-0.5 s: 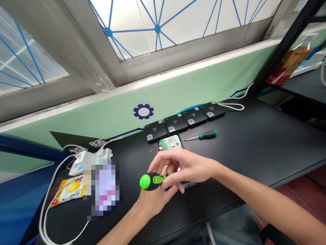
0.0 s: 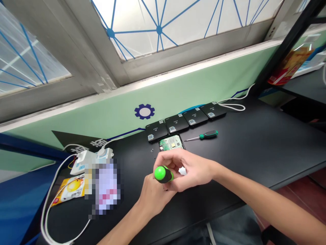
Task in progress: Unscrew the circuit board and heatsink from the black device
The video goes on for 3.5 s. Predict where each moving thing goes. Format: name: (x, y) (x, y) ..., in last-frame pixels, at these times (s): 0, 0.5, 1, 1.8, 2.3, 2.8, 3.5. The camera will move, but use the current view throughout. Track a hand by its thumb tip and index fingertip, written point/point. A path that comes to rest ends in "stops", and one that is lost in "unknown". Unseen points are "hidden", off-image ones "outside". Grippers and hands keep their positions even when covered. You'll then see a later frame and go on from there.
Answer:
large green and black screwdriver: (165, 175) (161, 177) (157, 181) (161, 179) (159, 177) (160, 178) (156, 183)
left hand: (173, 181)/(172, 181) (173, 180)/(172, 175) (175, 181)/(179, 185) (174, 181)/(173, 178) (174, 181)/(174, 172) (173, 182)/(171, 178) (176, 182)/(174, 178)
right hand: (172, 192)/(160, 179) (164, 203)/(164, 180) (166, 199)/(159, 179) (166, 203)/(166, 178) (164, 195)/(157, 181) (164, 204)/(165, 178) (162, 205)/(160, 186)

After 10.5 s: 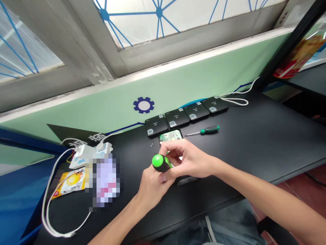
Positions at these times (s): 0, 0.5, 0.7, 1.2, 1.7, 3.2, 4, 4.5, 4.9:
large green and black screwdriver: (162, 164) (167, 154) (167, 158) (168, 155) (172, 153) (167, 161) (175, 146) (178, 142) (180, 138)
left hand: (172, 170)/(169, 170) (173, 169)/(168, 179) (172, 168)/(169, 176) (176, 172)/(174, 170) (176, 173)/(172, 174) (177, 171)/(173, 171) (176, 173)/(175, 176) (178, 172)/(172, 179) (171, 169)/(177, 172)
right hand: (160, 193)/(168, 166) (166, 174)/(162, 167) (164, 179)/(158, 158) (160, 181)/(172, 156) (158, 178)/(173, 160) (163, 194)/(169, 159) (165, 176)/(175, 148) (166, 166)/(177, 144) (168, 162)/(178, 140)

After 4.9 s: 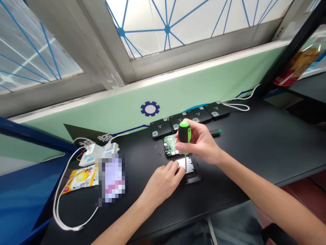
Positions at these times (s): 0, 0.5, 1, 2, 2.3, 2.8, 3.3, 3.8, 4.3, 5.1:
large green and black screwdriver: (185, 137) (190, 132) (192, 131) (190, 130) (190, 131) (190, 131) (185, 134) (178, 142) (180, 140) (191, 129)
tiny dark screw: hidden hidden (167, 155) (158, 152) (158, 154) hidden hidden hidden hidden hidden
left hand: (175, 169)/(180, 172) (183, 168)/(178, 174) (164, 153)/(162, 161) (157, 152)/(155, 149) (157, 153)/(155, 150) (157, 153)/(157, 150) (180, 173)/(176, 159) (180, 175)/(176, 161) stops
right hand: (174, 157)/(183, 139) (179, 137)/(184, 129) (180, 135)/(186, 127) (178, 138)/(185, 129) (179, 138)/(184, 130) (178, 138)/(183, 131) (174, 143)/(177, 136) (165, 153)/(172, 146) (166, 149)/(173, 143) (180, 127)/(184, 130)

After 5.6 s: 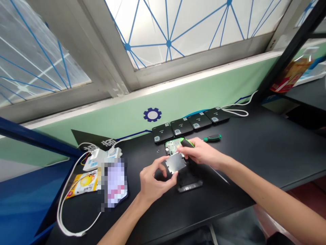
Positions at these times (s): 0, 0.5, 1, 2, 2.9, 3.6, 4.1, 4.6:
large green and black screwdriver: (195, 150) (198, 152) (200, 154) (200, 153) (200, 154) (199, 157) (193, 162) (191, 164)
left hand: (173, 170)/(169, 158) (175, 169)/(172, 154) (174, 163)/(177, 167) (171, 160)/(172, 169) (171, 160)/(172, 169) (173, 163)/(175, 166) (176, 164)/(179, 168) (168, 164)/(183, 177)
right hand: (175, 151)/(184, 155) (183, 153)/(190, 155) (185, 154)/(190, 156) (184, 154)/(190, 159) (184, 156)/(191, 158) (185, 164)/(179, 153) (175, 169)/(173, 156) (178, 176)/(173, 159)

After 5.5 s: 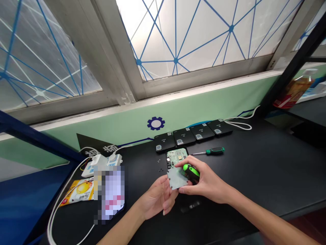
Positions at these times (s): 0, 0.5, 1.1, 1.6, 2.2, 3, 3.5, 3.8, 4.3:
large green and black screwdriver: (195, 176) (202, 171) (200, 174) (196, 182) (193, 186) (198, 183) (196, 187) (195, 188) (195, 189)
silver metal heatsink plate: (177, 178) (172, 177) (174, 177) (179, 185) (176, 184) (185, 185) (183, 187) stops
left hand: (169, 179)/(180, 186) (164, 181)/(180, 175) (170, 182)/(182, 174) (185, 185)/(178, 181) (182, 181)/(175, 182) (174, 177)/(173, 180) (174, 178)/(174, 183) stops
right hand: (179, 192)/(176, 170) (186, 190)/(180, 166) (186, 197)/(176, 167) (186, 192)/(176, 179) (181, 195)/(175, 177) (192, 191)/(185, 178) (189, 195)/(182, 180) stops

